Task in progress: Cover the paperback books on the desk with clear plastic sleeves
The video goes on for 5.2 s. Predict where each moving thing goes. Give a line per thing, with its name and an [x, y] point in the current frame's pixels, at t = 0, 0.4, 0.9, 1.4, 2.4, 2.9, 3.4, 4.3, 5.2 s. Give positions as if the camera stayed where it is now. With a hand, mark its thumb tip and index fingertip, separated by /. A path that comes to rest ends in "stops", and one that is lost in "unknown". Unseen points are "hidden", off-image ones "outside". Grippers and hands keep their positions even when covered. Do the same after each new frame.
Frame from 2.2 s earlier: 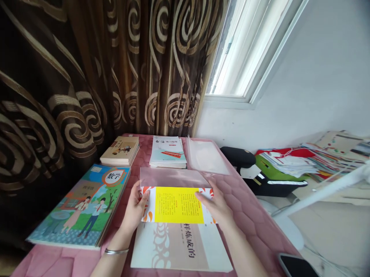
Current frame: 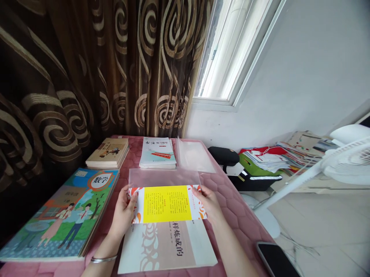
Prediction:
white paperback with yellow cover flap: [166, 226] [167, 225] [167, 224] [168, 223] [168, 222] stops
left hand: [138, 192]/[135, 186] [138, 192]/[134, 187] [137, 192]/[136, 194] [137, 192]/[136, 198] [137, 191]/[134, 200] [137, 192]/[134, 199] [137, 192]/[135, 199] [137, 191]/[137, 197] [137, 192]/[138, 195]

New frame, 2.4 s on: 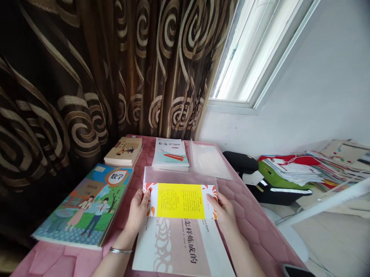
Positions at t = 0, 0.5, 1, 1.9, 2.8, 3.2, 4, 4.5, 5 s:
left hand: [151, 190]/[148, 198] [152, 191]/[148, 198] [152, 191]/[149, 198] [151, 190]/[150, 196] stops
right hand: [207, 196]/[205, 196] [208, 195]/[205, 196] [207, 194]/[205, 198] [209, 194]/[206, 194] [208, 195]/[204, 192] [209, 194]/[206, 193] [208, 195]/[205, 195] [208, 194]/[205, 188] [209, 194]/[205, 188]

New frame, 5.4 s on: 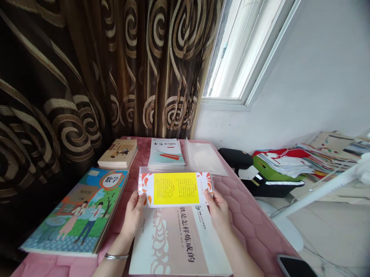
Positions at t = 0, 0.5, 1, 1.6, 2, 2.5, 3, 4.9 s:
left hand: [146, 193]/[146, 199] [147, 193]/[146, 199] [146, 193]/[146, 198] [147, 192]/[149, 194] [145, 194]/[147, 193] [147, 192]/[149, 191] [146, 194]/[148, 190] [189, 258]/[197, 245]

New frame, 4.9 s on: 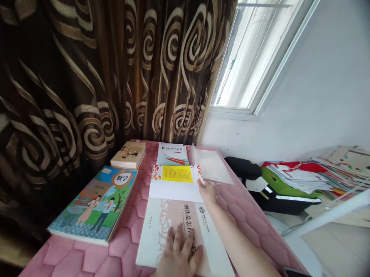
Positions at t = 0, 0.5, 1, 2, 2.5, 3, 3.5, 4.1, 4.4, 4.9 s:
white paperback with yellow cover flap: [179, 215] [180, 214] [177, 225] [178, 232] [179, 226] stops
clear plastic book sleeve: hidden [178, 166] [178, 178] [178, 181] stops
left hand: [193, 257]/[201, 245] [199, 268]/[206, 255] outside/[202, 265] [182, 209]/[177, 195] [173, 187]/[170, 178] [171, 187]/[169, 177] [167, 184]/[164, 176] [184, 190]/[180, 180] [173, 186]/[168, 176] [172, 187]/[169, 177]

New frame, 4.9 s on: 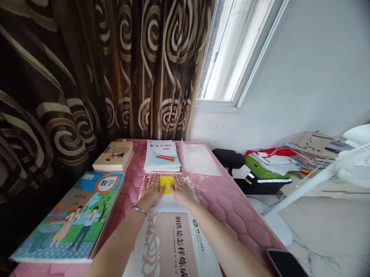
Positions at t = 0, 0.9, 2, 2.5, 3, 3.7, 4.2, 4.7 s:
left hand: [162, 186]/[158, 176] [169, 188]/[167, 177] [155, 204]/[152, 194] [155, 204]/[151, 194] unknown
right hand: [169, 184]/[174, 177] [169, 184]/[172, 176] [143, 188]/[153, 184] [142, 179]/[149, 180] [142, 178]/[149, 178] [186, 195]/[182, 189] [191, 193]/[187, 192] [189, 176]/[194, 181]

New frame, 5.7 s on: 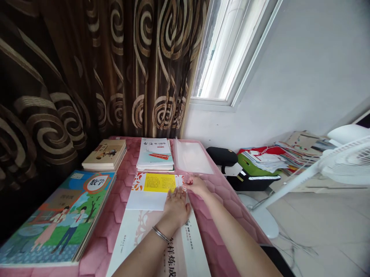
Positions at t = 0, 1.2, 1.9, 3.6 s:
left hand: [189, 203]/[184, 191] [151, 186]/[150, 176] [143, 184]/[143, 174] [149, 179]/[147, 173]
right hand: [183, 185]/[187, 185] [176, 189]/[175, 185] [168, 183]/[173, 176] [202, 267]/[199, 252]

